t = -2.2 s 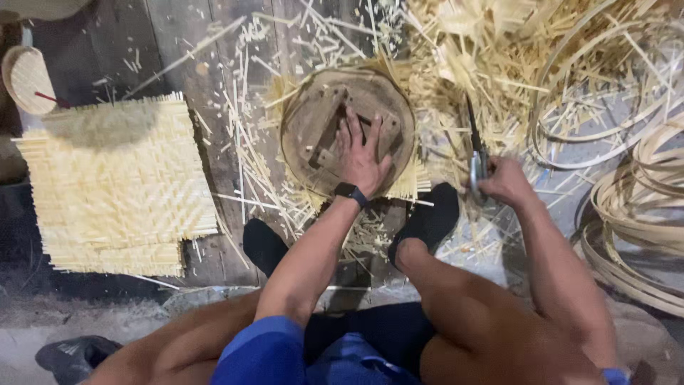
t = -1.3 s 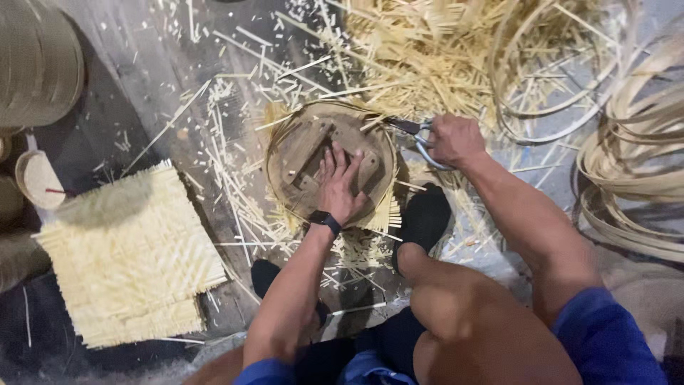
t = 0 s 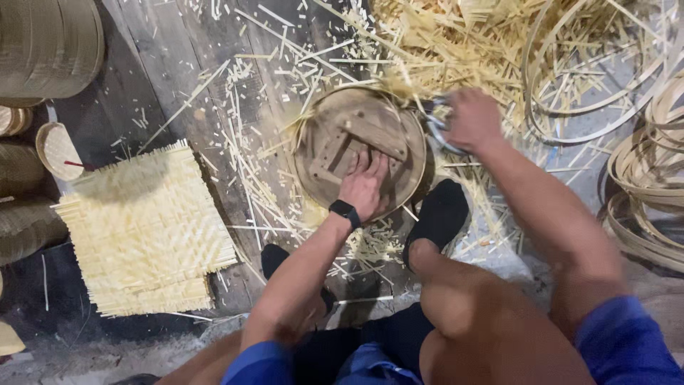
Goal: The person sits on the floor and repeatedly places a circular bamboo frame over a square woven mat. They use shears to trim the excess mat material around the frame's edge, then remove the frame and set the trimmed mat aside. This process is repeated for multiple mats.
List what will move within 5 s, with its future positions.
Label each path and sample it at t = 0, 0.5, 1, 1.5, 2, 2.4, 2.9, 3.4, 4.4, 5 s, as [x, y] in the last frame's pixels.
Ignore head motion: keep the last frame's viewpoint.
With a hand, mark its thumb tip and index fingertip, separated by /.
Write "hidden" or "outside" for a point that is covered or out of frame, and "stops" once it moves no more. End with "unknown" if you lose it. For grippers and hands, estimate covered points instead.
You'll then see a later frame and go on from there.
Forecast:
large metal shears: [433, 115] [434, 114] [445, 113] [431, 115] [418, 107] [425, 111] [447, 113] [471, 94] [474, 104] [474, 104]
round wooden mold with handle: [360, 153] [358, 156] [358, 152] [363, 157] [357, 150] [362, 155] [359, 157] [360, 163] [354, 165] [357, 137]
round woven bamboo tray: [360, 154] [358, 156] [358, 152] [363, 157] [357, 150] [362, 155] [359, 157] [360, 163] [354, 165] [356, 137]
left hand: [386, 194]/[381, 150] [366, 200]/[382, 167] [388, 181]/[376, 130] [372, 199]/[395, 153] [398, 165]/[363, 131] [389, 191]/[376, 146] [364, 200]/[380, 165] [357, 210]/[377, 179] [310, 132]/[306, 138] [338, 205]/[337, 207]
right hand: [442, 119]/[456, 104] [445, 123]/[460, 110] [446, 125]/[456, 111] [442, 122]/[461, 106] [437, 119]/[457, 120] [443, 119]/[465, 115] [444, 125]/[454, 110] [474, 110]/[494, 105] [424, 165]/[439, 150] [418, 165]/[421, 161]

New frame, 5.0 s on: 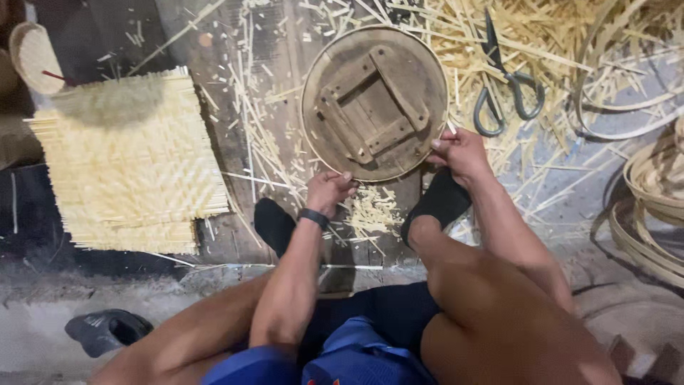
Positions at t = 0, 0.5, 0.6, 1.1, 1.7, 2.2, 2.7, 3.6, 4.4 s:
round wooden mold with handle: [374, 104] [379, 111] [373, 102] [460, 142] [385, 112] [376, 158] hidden hidden hidden
round woven bamboo tray: [374, 104] [379, 110] [373, 104] [338, 114] hidden hidden hidden hidden hidden
square woven bamboo mat: [128, 152] [128, 152] [128, 152] [128, 152] [121, 177] [307, 82] [364, 106] [356, 96] [350, 127]
thin bamboo hoop: [641, 62] [641, 62] [641, 62] [641, 62] [641, 62] [641, 62] [641, 62] [641, 62] outside
left hand: [344, 173]/[342, 175] [345, 163]/[340, 163] [342, 158]/[327, 160] [304, 160]/[306, 157] [193, 157]/[174, 152] [204, 100]/[211, 98] [286, 124]/[286, 123] [299, 142]/[293, 133] [275, 127]/[234, 109]
right hand: [435, 142]/[438, 138] [390, 134]/[419, 101] [365, 139]/[390, 101] [500, 159]/[479, 126] [456, 101]/[431, 80] [458, 117]/[436, 113] [431, 114]/[446, 90] [364, 150]/[361, 117] [618, 107]/[616, 105]

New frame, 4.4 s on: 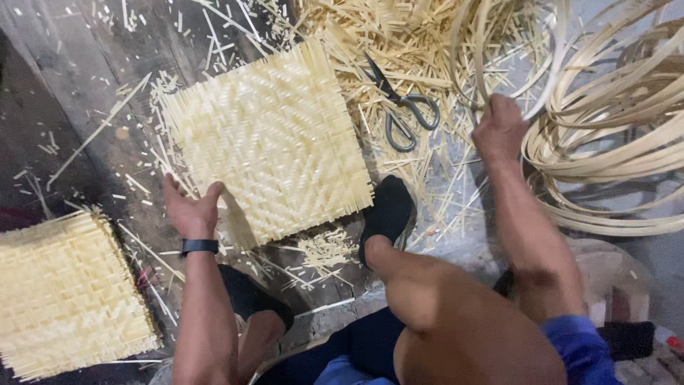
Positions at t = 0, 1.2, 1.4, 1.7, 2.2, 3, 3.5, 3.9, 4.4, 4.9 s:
square woven bamboo mat: [269, 144] [269, 144] [269, 144] [269, 144] [269, 144] [269, 144] [302, 147] [290, 157] [300, 155] [294, 166]
thin bamboo hoop: [518, 48] [281, 214] [281, 197] [275, 187] [288, 168] [296, 162] [302, 149] [292, 155] [302, 156] [298, 161]
left hand: [215, 183]/[171, 173] [184, 198]/[196, 212] [179, 197]/[193, 209] [175, 193]/[191, 195] [225, 188]/[219, 177] [236, 185]/[229, 177] [267, 98]/[259, 108] [258, 87]/[260, 92] [269, 88]/[260, 110] [194, 115]/[195, 110]
right hand: [489, 110]/[486, 108] [354, 140]/[341, 136] [370, 133]/[364, 150] [361, 140]/[361, 141] [357, 139]/[353, 129] [359, 139]/[359, 136] [294, 226]/[278, 207] [283, 92]/[282, 86] [326, 92]/[333, 108] [207, 112]/[227, 122]

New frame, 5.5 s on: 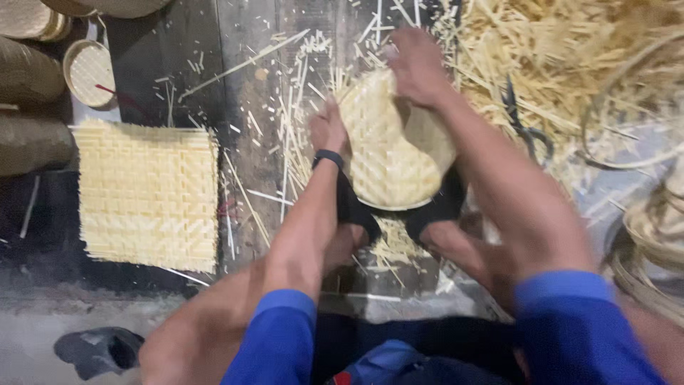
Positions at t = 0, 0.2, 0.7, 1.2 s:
square woven bamboo mat: [391, 139] [397, 126] [393, 133] [407, 126]
thin bamboo hoop: [392, 139] [397, 126] [393, 133] [407, 126]
left hand: [326, 94]/[328, 115] [308, 109]/[298, 108] [309, 117]/[327, 121] [321, 112]/[336, 119]
right hand: [383, 49]/[388, 30] [520, 121]/[535, 105] [470, 111]/[455, 115] [493, 106]/[469, 112]

